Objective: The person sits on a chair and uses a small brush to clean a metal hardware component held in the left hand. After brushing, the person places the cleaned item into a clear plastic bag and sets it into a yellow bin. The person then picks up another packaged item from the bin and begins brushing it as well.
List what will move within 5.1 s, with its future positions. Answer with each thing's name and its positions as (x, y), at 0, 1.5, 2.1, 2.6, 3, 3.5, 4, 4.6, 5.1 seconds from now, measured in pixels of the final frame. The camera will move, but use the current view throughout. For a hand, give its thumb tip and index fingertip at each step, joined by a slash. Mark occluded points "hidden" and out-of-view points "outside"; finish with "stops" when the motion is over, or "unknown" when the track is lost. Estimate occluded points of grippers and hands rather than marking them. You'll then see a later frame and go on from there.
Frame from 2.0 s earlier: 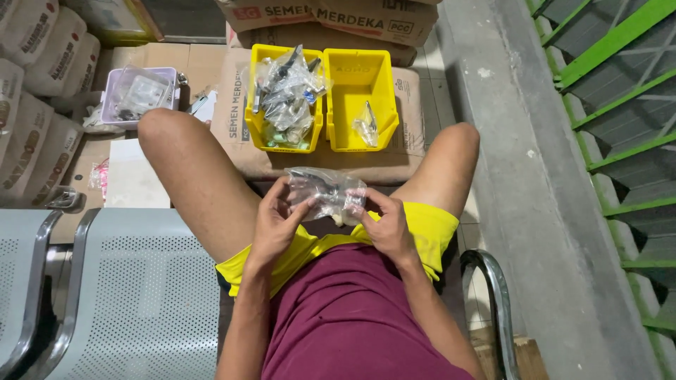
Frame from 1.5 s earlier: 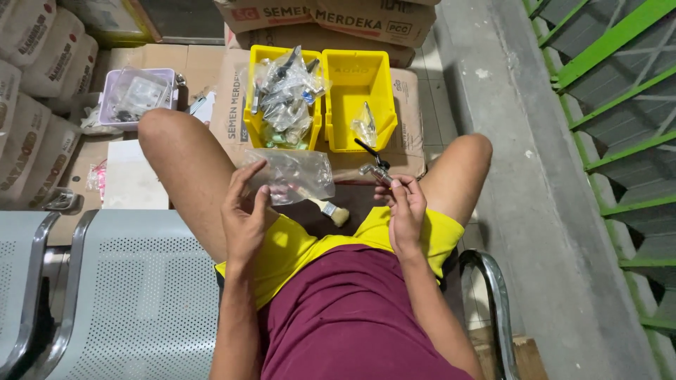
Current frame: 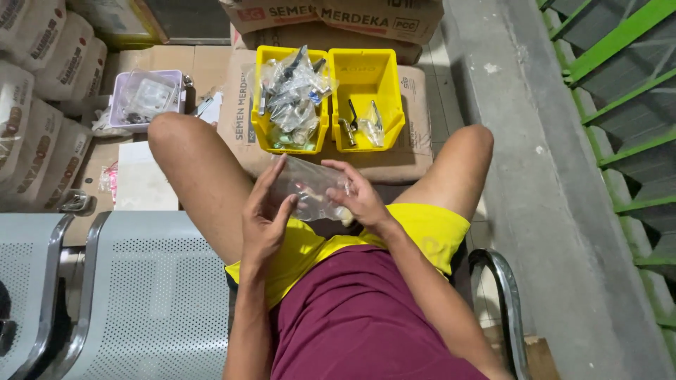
clear plastic bag: (311, 190) (329, 179) (311, 169) (306, 175) (285, 107) (282, 82) stops
metal tap with black lever: (350, 126) (350, 126) (350, 126) (353, 131) (356, 125) (371, 152) (341, 199) (346, 200) (351, 203)
left hand: (299, 197)/(284, 160) (304, 207)/(285, 160) (296, 198)/(277, 159) (300, 201)/(283, 160) (286, 145)/(245, 115) (319, 168)/(302, 144) (333, 210)/(332, 194) (335, 212)/(336, 201) (341, 217)/(341, 204)
right hand: (323, 189)/(322, 156) (367, 185)/(365, 165) (379, 175)/(375, 162) (353, 150)/(354, 142) (354, 143)/(358, 135) (369, 175)/(378, 183) (359, 207)/(367, 196) (369, 207)/(365, 198) (381, 197)/(366, 199)

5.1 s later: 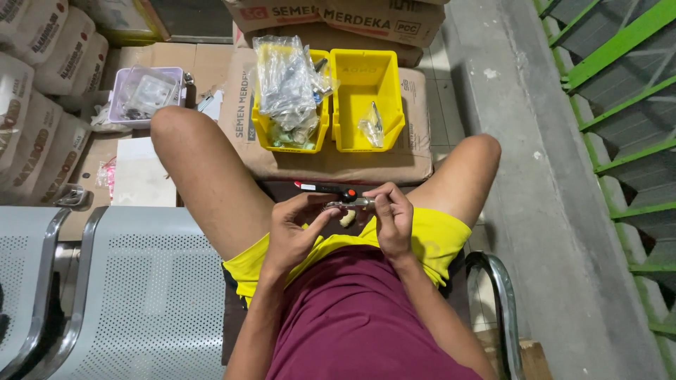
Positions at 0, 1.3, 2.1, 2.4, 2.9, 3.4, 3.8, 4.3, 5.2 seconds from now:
metal tap with black lever: (346, 199) (303, 187) (302, 192) (312, 195) (297, 192) (308, 200) (303, 199) (307, 196) (315, 199)
small brush with red-tipped handle: (344, 215) hidden (540, 176) (550, 191) (372, 228) (367, 203) (372, 202) (379, 217) (388, 206)
left hand: (337, 213)/(337, 200) (307, 202)/(294, 194) (306, 208)/(289, 203) (315, 214)/(294, 179) (313, 205)/(297, 185) (317, 212)/(302, 196) (309, 212)/(292, 197) (317, 209)/(297, 188) (316, 213)/(303, 193)
right hand: (377, 194)/(362, 196) (500, 62)/(540, 37) (528, 181)/(535, 178) (541, 183)/(557, 181) (378, 219)/(382, 217) (375, 204)/(376, 203) (376, 204)/(376, 206) (379, 218)/(378, 216) (380, 206)/(376, 204)

